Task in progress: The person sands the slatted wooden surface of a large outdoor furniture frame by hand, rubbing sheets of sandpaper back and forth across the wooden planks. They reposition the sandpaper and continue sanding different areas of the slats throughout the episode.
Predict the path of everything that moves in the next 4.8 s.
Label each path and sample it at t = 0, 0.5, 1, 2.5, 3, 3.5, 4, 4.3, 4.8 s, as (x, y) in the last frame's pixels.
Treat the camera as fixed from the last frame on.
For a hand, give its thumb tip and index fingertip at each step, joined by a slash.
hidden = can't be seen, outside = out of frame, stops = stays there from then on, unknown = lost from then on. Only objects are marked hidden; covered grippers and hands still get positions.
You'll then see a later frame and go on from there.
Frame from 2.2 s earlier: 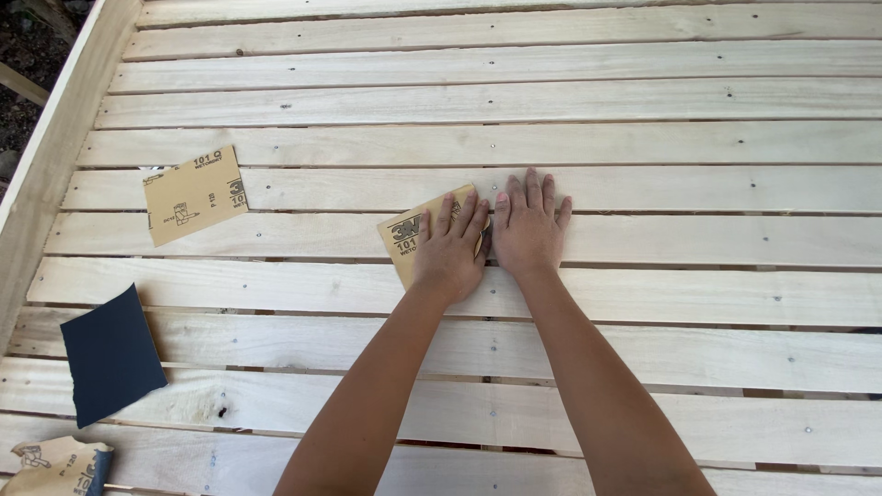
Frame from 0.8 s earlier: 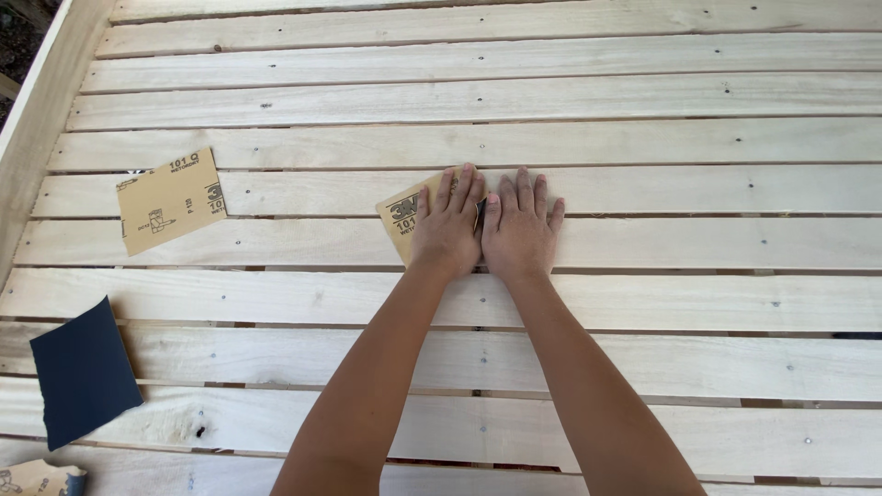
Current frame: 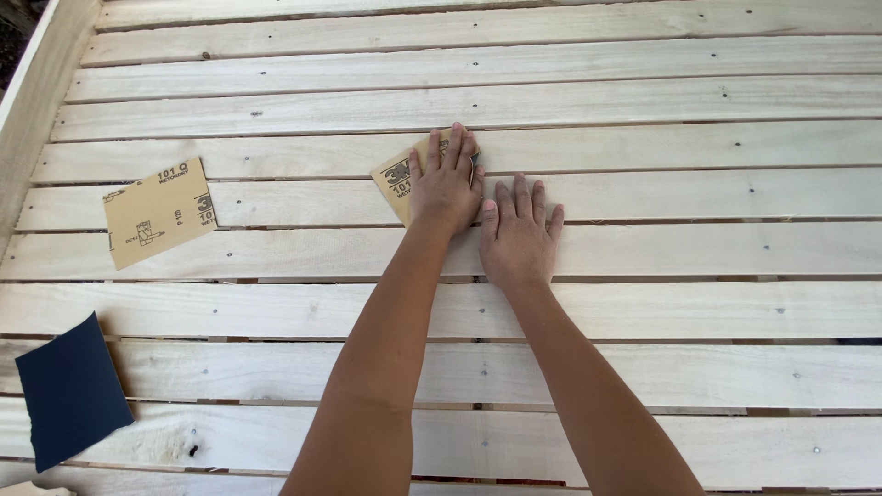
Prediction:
tan sandpaper sheet: (419, 178) (408, 242) (396, 258) (375, 265) (388, 203) (408, 152) (406, 251) (424, 154) (411, 222)
left hand: (482, 168)/(470, 133) (473, 248)/(468, 207) (463, 261)/(455, 219) (436, 265)/(427, 223) (449, 197)/(434, 160) (469, 142)/(456, 109) (470, 254)/(463, 213) (490, 136)/(475, 101) (474, 216)/(467, 170)

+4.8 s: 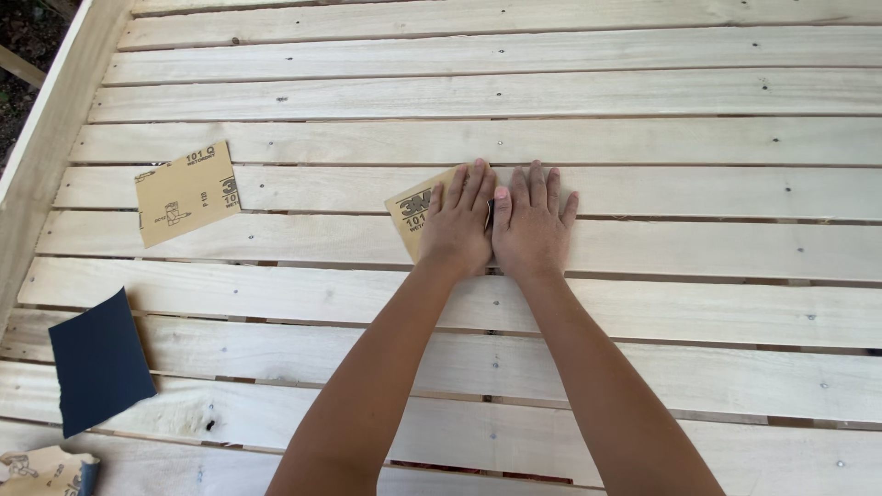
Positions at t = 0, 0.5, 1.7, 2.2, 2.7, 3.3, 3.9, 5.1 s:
tan sandpaper sheet: (433, 214) (421, 239) (429, 180) (398, 175) (379, 246) (373, 248) (372, 223) (398, 159)
left hand: (497, 209)/(492, 162) (484, 243)/(478, 198) (488, 180)/(485, 144) (457, 166)/(450, 130) (440, 248)/(433, 205) (423, 252)/(416, 210) (436, 224)/(425, 184) (458, 138)/(445, 103)
right hand: (500, 191)/(521, 169) (494, 196)/(518, 167) (503, 196)/(519, 163) (465, 207)/(484, 170) stops

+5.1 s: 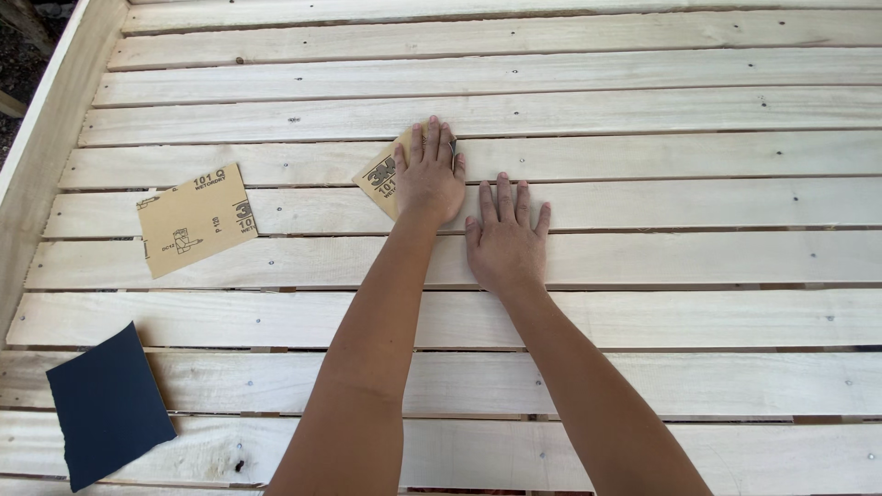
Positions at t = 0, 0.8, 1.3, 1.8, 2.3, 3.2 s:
tan sandpaper sheet: (404, 175) (363, 201) (334, 197) (323, 271) (325, 230) (342, 259)
left hand: (464, 154)/(449, 120) (419, 186)/(406, 151) (386, 174)/(373, 141) (380, 261)/(375, 222) (384, 214)/(373, 175) (400, 252)/(389, 211)
right hand: (472, 219)/(487, 183) (475, 213)/(494, 177) (406, 229)/(424, 188) (409, 219)/(427, 180) stops

